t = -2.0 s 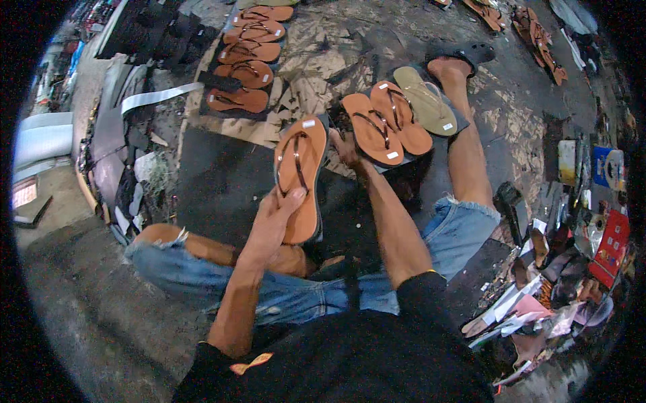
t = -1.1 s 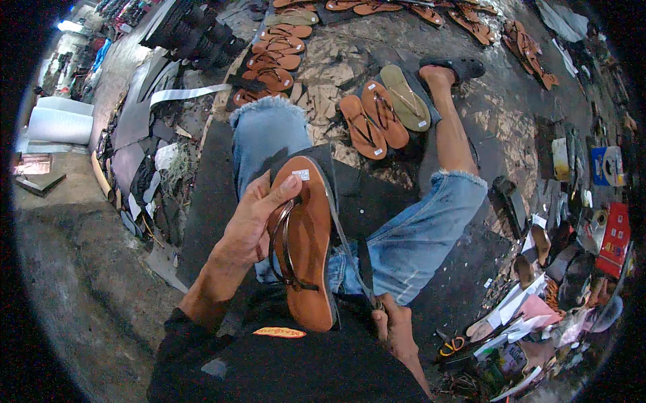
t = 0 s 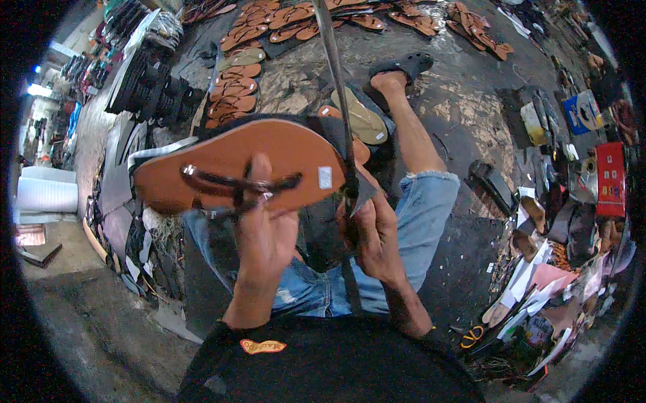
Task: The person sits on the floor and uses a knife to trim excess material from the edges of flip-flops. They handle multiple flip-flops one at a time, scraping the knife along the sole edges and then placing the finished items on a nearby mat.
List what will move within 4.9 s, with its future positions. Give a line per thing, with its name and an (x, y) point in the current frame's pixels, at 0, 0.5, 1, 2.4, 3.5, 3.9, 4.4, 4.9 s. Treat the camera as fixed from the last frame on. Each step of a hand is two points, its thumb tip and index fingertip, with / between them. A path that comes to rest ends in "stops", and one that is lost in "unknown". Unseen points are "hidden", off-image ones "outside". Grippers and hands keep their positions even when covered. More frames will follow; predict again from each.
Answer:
long-bladed knife: (344, 116) (347, 211) (310, 211) (344, 130) (321, 262) (298, 239) (322, 241) (345, 243)
brown flip-flop: (242, 166) (284, 185) (271, 206) (311, 252) (277, 278) (281, 285) (289, 257) (265, 191)
left hand: (252, 161)/(266, 150) (297, 183)/(293, 170) (287, 222)/(281, 207) (287, 211)/(296, 199) (264, 229)/(278, 226) (278, 248)/(284, 237) (287, 224)/(283, 196) (273, 201)/(282, 187)
right hand: (356, 199)/(349, 169) (378, 262)/(382, 263) (336, 250)/(336, 237) (320, 202)/(327, 195) (356, 300)/(358, 287) (348, 270)/(356, 258) (333, 176)/(325, 177) (369, 296)/(370, 289)

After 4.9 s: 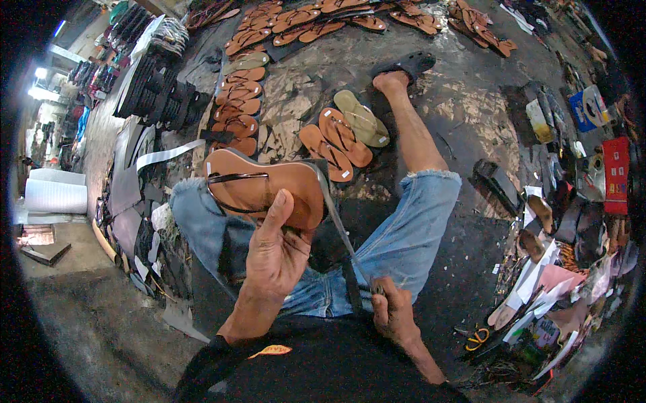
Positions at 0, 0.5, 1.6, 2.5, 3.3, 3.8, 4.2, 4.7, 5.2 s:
long-bladed knife: (347, 242) (308, 229) (400, 165) (342, 187) (339, 151) (334, 108) (337, 262) (293, 208) (429, 142)
brown flip-flop: (264, 188) (263, 216) hidden hidden hidden hidden hidden hidden hidden
brown flip-flop: (326, 152) (326, 152) (314, 142) (290, 166) (289, 174) (300, 225) (279, 277) (278, 255) (251, 150)
left hand: (272, 197)/(281, 185) (292, 244)/(287, 221) (325, 152)/(308, 157) (300, 171)/(302, 174) (299, 184)/(299, 187) (289, 180)/(276, 165) (265, 216)/(285, 215) (292, 224)/(295, 216) (237, 189)/(245, 169)
right hand: (369, 294)/(371, 288) (358, 254)/(366, 251) (390, 188)/(389, 188) (339, 193)/(353, 195) (325, 173)/(334, 178) (307, 179)/(313, 166) (366, 308)/(371, 302) (341, 222)/(358, 224) (428, 184)/(407, 185)

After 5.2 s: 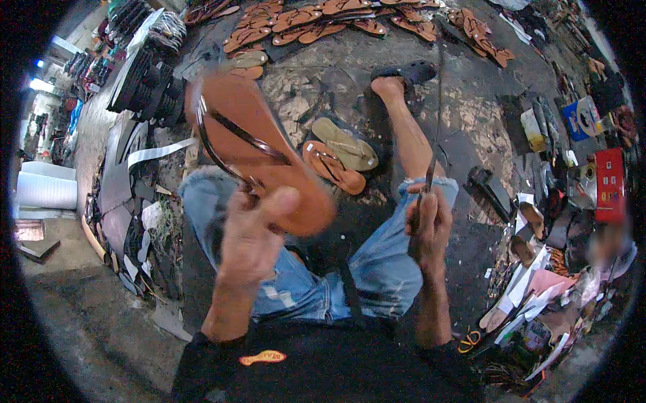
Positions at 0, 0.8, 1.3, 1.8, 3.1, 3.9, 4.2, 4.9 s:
long-bladed knife: (435, 151) (334, 227) (309, 226) (309, 228) (325, 269) (357, 241) (349, 251) (335, 227)
brown flip-flop: (257, 151) (273, 195) (275, 203) (280, 199) (289, 287) (272, 204) (282, 208) (277, 212)
left hand: (241, 192)/(249, 170) (289, 219)/(299, 199) (293, 237)/(292, 211) (277, 222)/(286, 213) (283, 249)/(287, 247) (296, 225)/(293, 202) (312, 244)/(308, 225) (306, 266)/(299, 237)
right hand: (433, 193)/(410, 192) (380, 265)/(394, 258) (359, 265)/(369, 246) (336, 271)/(339, 265) (358, 299)/(362, 290) (390, 286)/(384, 270) (381, 289)/(387, 280) (327, 222)/(330, 220)

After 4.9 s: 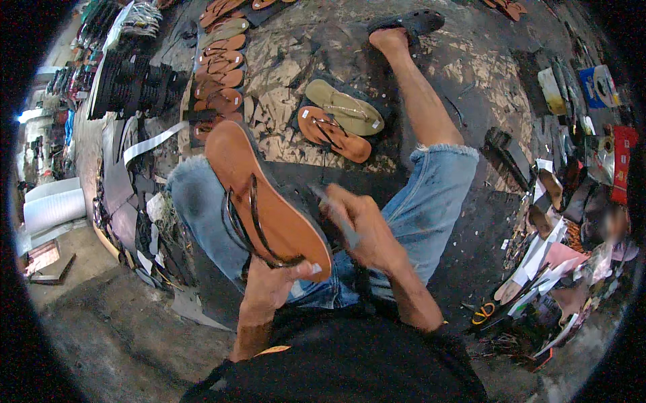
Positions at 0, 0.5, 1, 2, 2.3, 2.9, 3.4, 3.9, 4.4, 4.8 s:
long-bladed knife: (335, 214) (524, 87) (418, 141) (342, 152) (343, 149) (332, 119) (319, 84) (384, 207) (331, 231) (281, 196)
brown flip-flop: (268, 204) (489, 6) hidden hidden hidden hidden hidden hidden hidden hidden
brown flip-flop: (334, 134) (334, 134) (318, 121) (270, 129) (266, 130) (269, 128) (236, 181) (250, 348) (252, 325) (234, 262)
left hand: (305, 262)/(296, 227) (344, 143)/(338, 150) (326, 118)/(326, 124) (297, 131)/(306, 134) (298, 131)/(307, 136) (298, 128)/(307, 136) (285, 204)/(279, 186) (248, 224)/(263, 206) (276, 237)/(281, 220) (274, 226)/(277, 212)
right hand: (325, 210)/(329, 205) (509, 95)/(487, 86) (387, 164)/(385, 164) (340, 160)/(358, 167) (338, 151)/(350, 148) (338, 122)/(349, 121) (311, 102)/(309, 122) (380, 253)/(373, 240) (363, 277)/(371, 266) (334, 225)/(335, 201)

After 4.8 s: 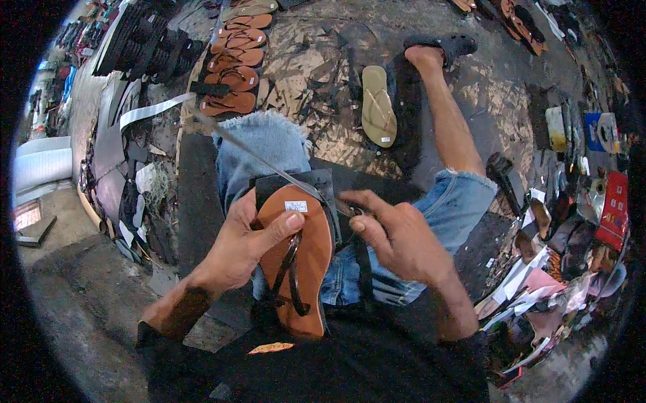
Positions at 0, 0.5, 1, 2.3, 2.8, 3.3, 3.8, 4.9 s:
long-bladed knife: (301, 185) (394, 169) (389, 225) (366, 128) (397, 132) (334, 223) (302, 194) (331, 206)
brown flip-flop: (297, 259) (301, 246) (300, 118) (319, 221) (303, 254) (310, 282) (307, 264) (288, 191)
left hand: (298, 217)/(297, 202) (248, 230)/(290, 190) (325, 119)/(325, 105) (314, 253)/(309, 221) (288, 185)/(299, 171) (301, 223)/(303, 206) (309, 219)/(306, 200) (314, 224)/(309, 197)
right hand: (354, 223)/(354, 198) (396, 200)/(375, 161) (395, 259)/(391, 247) (356, 142)/(355, 137) (374, 238)/(376, 216) (371, 264)/(380, 258) (357, 208)/(366, 209) (373, 253)/(379, 237)

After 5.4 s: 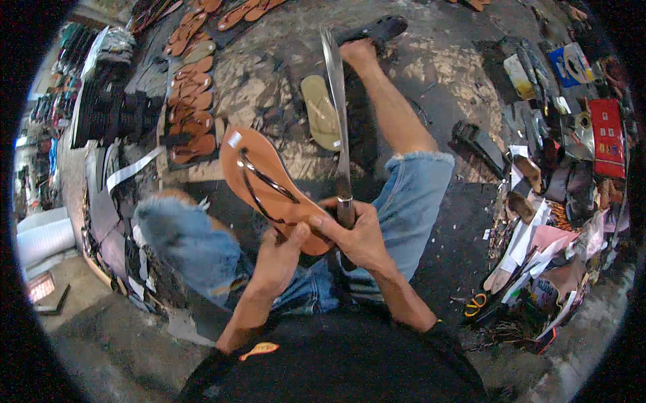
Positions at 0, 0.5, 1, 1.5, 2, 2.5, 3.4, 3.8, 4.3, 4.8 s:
long-bladed knife: (343, 146) (499, 129) (481, 152) (480, 188) (466, 201) (298, 223) (317, 146) (337, 282) (250, 220) (435, 123)
brown flip-flop: (273, 188) outside hidden hidden hidden hidden hidden hidden hidden hidden
olive green flip-flop: (321, 113) (321, 113) (306, 132) (275, 149) (268, 106) (248, 218) (257, 257) (265, 296) (262, 282) (198, 185)
left hand: (297, 230)/(296, 216) (299, 101)/(322, 82) (281, 144)/(293, 103) (254, 174)/(246, 143) (259, 149)/(265, 132) (257, 258)/(266, 226) (235, 215)/(242, 200) (231, 252)/(243, 255) (252, 254)/(247, 237) (223, 222)/(226, 192)
right hand: (320, 214)/(319, 212) (491, 142)/(470, 131) (483, 170)/(481, 172) (479, 198)/(479, 202) (455, 202)/(465, 192) (329, 271)/(335, 260) (305, 221)/(308, 196) (368, 313)/(369, 303) (297, 235)/(308, 224) (409, 196)/(391, 186)

